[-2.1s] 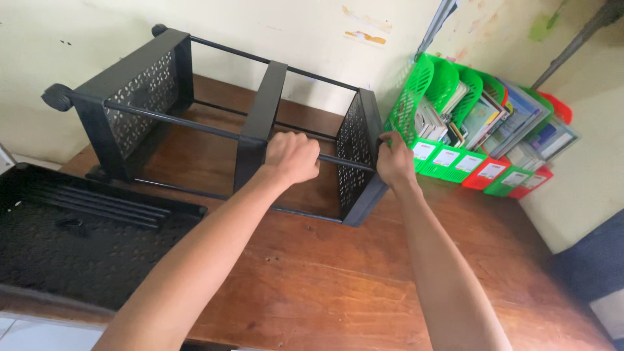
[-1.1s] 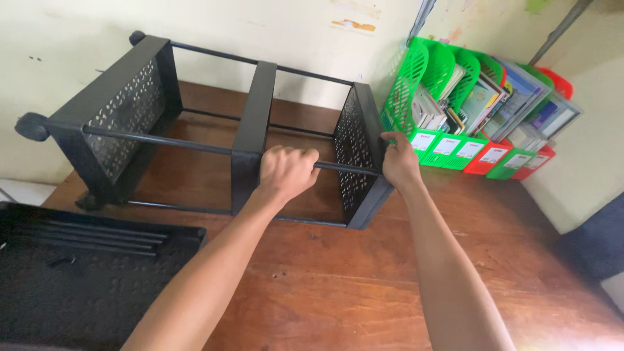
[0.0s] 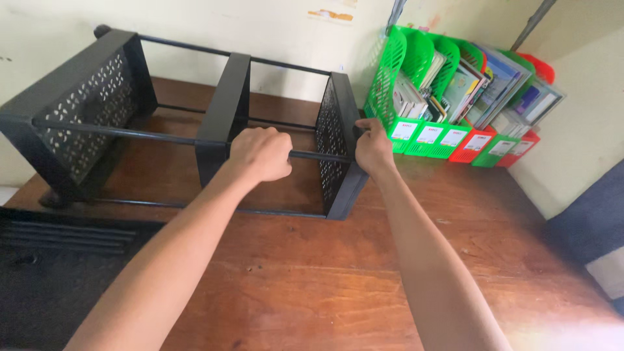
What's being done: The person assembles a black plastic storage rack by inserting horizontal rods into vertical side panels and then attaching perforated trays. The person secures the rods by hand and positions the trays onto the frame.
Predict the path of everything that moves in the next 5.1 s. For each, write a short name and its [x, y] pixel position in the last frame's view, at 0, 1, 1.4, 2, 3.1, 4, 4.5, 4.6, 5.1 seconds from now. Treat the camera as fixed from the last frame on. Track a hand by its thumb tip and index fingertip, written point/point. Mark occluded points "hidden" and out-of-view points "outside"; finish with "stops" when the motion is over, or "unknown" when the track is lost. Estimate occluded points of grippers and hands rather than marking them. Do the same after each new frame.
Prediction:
left hand: [276, 162]/[276, 162] [307, 169]/[307, 165] [302, 172]/[302, 168] [303, 168]/[304, 165] [331, 172]/[332, 165] [326, 170]/[323, 165] [283, 172]/[301, 146] [269, 164]/[280, 144] [266, 168]/[257, 167]

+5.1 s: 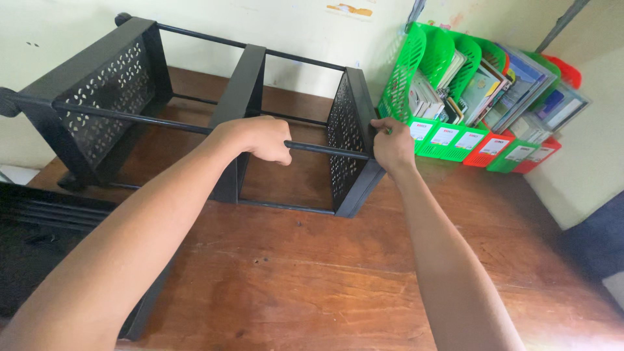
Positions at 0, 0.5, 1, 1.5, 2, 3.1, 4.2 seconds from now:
left hand: [280, 159]/[271, 158] [279, 149]/[276, 150] [292, 156]/[302, 134] [317, 159]/[315, 156] [319, 145]/[319, 146] [373, 172]/[356, 163] [258, 105]/[224, 72]
right hand: [385, 131]/[376, 123] [385, 132]/[375, 122] [386, 133]/[376, 122] [385, 131]/[375, 122] [387, 131]/[376, 121] [386, 132]/[377, 123] [364, 114]/[380, 133]

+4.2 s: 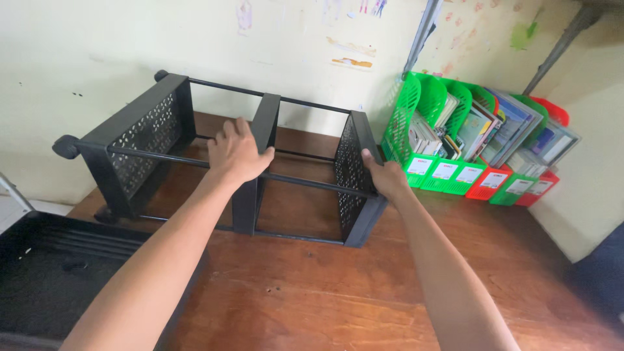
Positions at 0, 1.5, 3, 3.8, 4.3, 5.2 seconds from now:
black three-tier plastic storage rack: [250, 161] [265, 133] [270, 117] [258, 148] [253, 159] [252, 158]
left hand: [272, 150]/[243, 123] [270, 206]/[245, 184] [267, 135]/[272, 86] [235, 202]/[249, 182] [241, 228]/[244, 205] [301, 230]/[285, 228]
right hand: [365, 155]/[380, 171] [365, 212]/[376, 215] [388, 139]/[411, 120] [366, 217]/[384, 210] [357, 239]/[369, 229] [351, 224]/[368, 206]

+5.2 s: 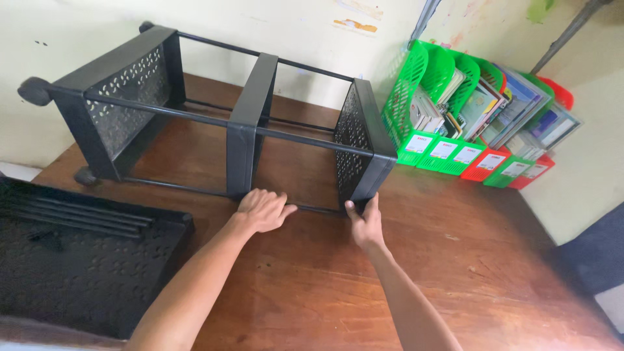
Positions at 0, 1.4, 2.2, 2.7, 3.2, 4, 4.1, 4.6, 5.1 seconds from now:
black three-tier plastic storage rack: [246, 127] [235, 129] [235, 124] stops
left hand: [295, 205]/[278, 203] [297, 201]/[269, 214] [302, 210]/[297, 201] [313, 204]/[292, 213] [317, 214]/[292, 210] [318, 210]/[304, 201] [317, 216]/[320, 203] [339, 223]/[324, 217] [330, 216]/[323, 213]
right hand: [347, 201]/[366, 183] [344, 206]/[350, 201] [348, 201]/[354, 200] stops

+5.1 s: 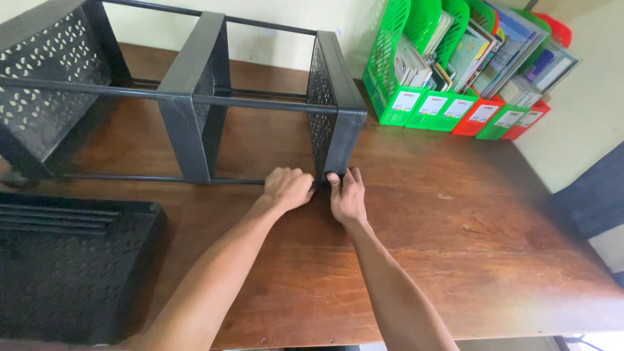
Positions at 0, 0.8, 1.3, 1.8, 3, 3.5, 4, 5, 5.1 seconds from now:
left hand: [311, 193]/[303, 191] [311, 197]/[303, 190] [270, 184]/[254, 190] [265, 181]/[245, 189] [290, 204]/[282, 179] [298, 183]/[272, 199] [304, 194]/[275, 192] [326, 197]/[320, 183] [325, 184]/[322, 177]
right hand: [331, 176]/[335, 175] [334, 175]/[338, 174] [336, 177]/[341, 173] [336, 175]/[341, 175] [337, 173]/[342, 172] [336, 174]/[341, 176] [337, 173]/[342, 177] [341, 169]/[346, 170] [342, 169]/[346, 169]

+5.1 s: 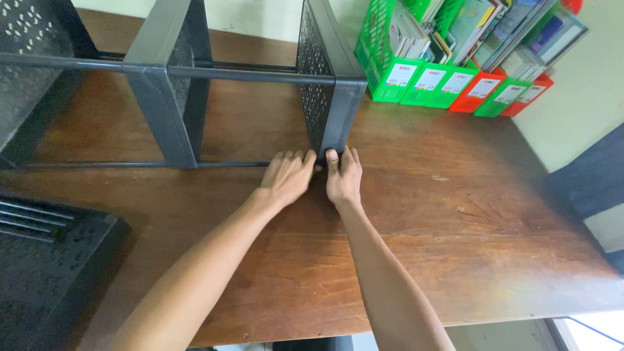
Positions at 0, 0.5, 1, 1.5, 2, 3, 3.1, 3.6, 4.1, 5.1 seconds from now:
left hand: [311, 164]/[307, 157] [319, 167]/[301, 169] [317, 169]/[306, 153] [238, 164]/[223, 169] [259, 162]/[242, 161] [297, 166]/[285, 154] [294, 162]/[279, 161] [296, 154]/[280, 157] [319, 164]/[304, 163] [314, 167]/[308, 167]

